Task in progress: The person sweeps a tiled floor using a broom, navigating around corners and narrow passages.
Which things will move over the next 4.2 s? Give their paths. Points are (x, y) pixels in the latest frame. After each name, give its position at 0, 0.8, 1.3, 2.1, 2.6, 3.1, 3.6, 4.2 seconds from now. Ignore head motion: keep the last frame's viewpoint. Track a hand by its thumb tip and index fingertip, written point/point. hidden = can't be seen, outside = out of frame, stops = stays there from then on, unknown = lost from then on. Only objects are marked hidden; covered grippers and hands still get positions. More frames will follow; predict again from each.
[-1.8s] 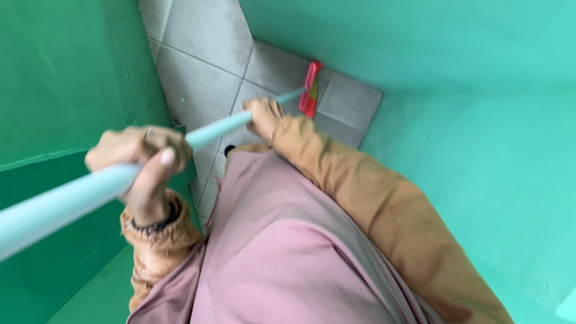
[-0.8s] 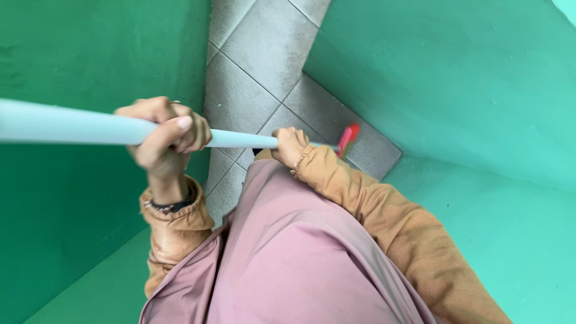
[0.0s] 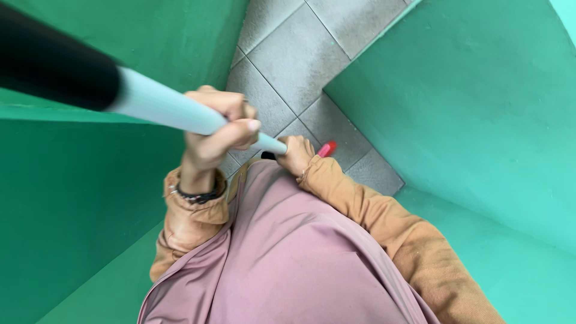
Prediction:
red broom with pale blue handle: (275, 147) (254, 111) (262, 109) (272, 81) (304, 109) (311, 167) (289, 139) (261, 132)
left hand: (255, 118)/(223, 134) (274, 109)/(243, 114) (251, 73)/(219, 82) (304, 68)/(274, 84) (339, 71)/(313, 96) (364, 208)/(311, 208) (288, 143)/(283, 172) (258, 150)/(253, 167)
right hand: (278, 149)/(276, 146) (256, 110)/(255, 99) (266, 113)/(273, 114) (264, 75)/(265, 66) (287, 117)/(294, 115) (298, 158)/(292, 149) (289, 129)/(286, 119) (265, 125)/(255, 114)

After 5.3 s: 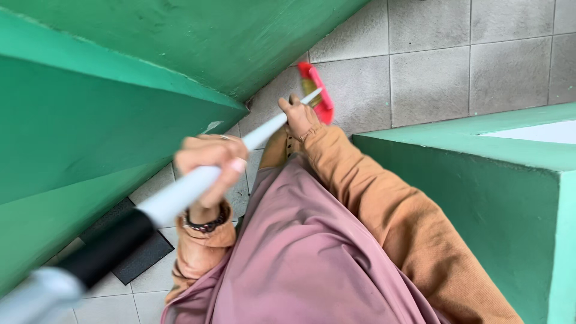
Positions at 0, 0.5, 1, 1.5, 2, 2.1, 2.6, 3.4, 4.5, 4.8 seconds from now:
red broom with pale blue handle: (269, 128) (269, 111) (314, 68) (351, 54) (342, 24) (366, 12) outside outside outside outside
left hand: (240, 165)/(224, 179) (297, 148)/(262, 140) (323, 31)/(279, 69) (390, 6)/(355, 28) outside outside outside outside outside outside
right hand: (285, 124)/(280, 110) (268, 118)/(265, 99) (296, 90)/(298, 69) (333, 74)/(335, 57) (314, 51)/(323, 29) (345, 40)/(352, 21) (345, 6)/outside outside (389, 10)/outside outside

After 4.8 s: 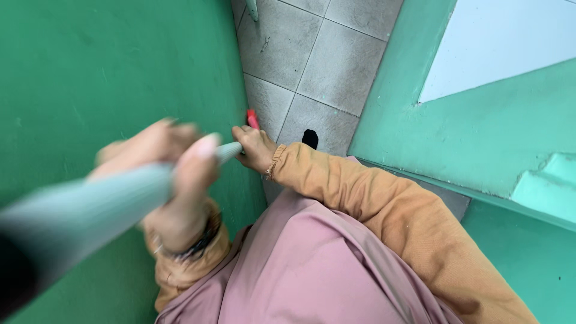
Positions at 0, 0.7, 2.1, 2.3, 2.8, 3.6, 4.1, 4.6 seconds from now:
red broom with pale blue handle: (230, 150) (199, 132) outside outside outside outside outside outside
left hand: (209, 135)/(194, 168) (215, 60)/(190, 98) outside outside outside outside outside outside
right hand: (240, 148)/(237, 136) (236, 117)/(234, 104) outside outside outside outside outside (307, 11)/outside

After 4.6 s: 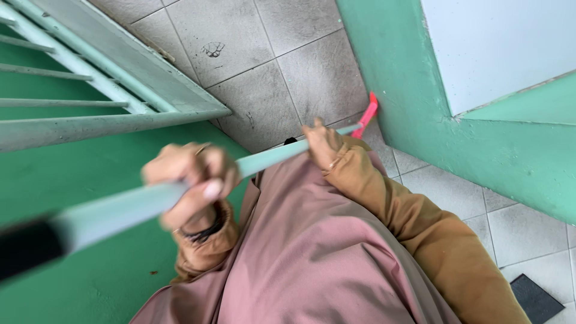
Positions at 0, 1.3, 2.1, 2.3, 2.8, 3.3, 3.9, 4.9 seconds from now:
red broom with pale blue handle: (288, 151) (250, 131) (251, 118) (256, 124) (225, 105) (231, 60) (213, 25) outside
left hand: (217, 182)/(193, 190) (179, 199)/(144, 221) (136, 149)/(109, 163) (177, 110)/(164, 126) (118, 151)/(91, 170) (204, 55)/(181, 68) outside outside
right hand: (309, 143)/(306, 134) (266, 115)/(265, 106) (279, 115)/(278, 104) (284, 124)/(281, 112) (261, 97)/(256, 86) (251, 50)/(251, 41) (239, 14)/(237, 2) outside

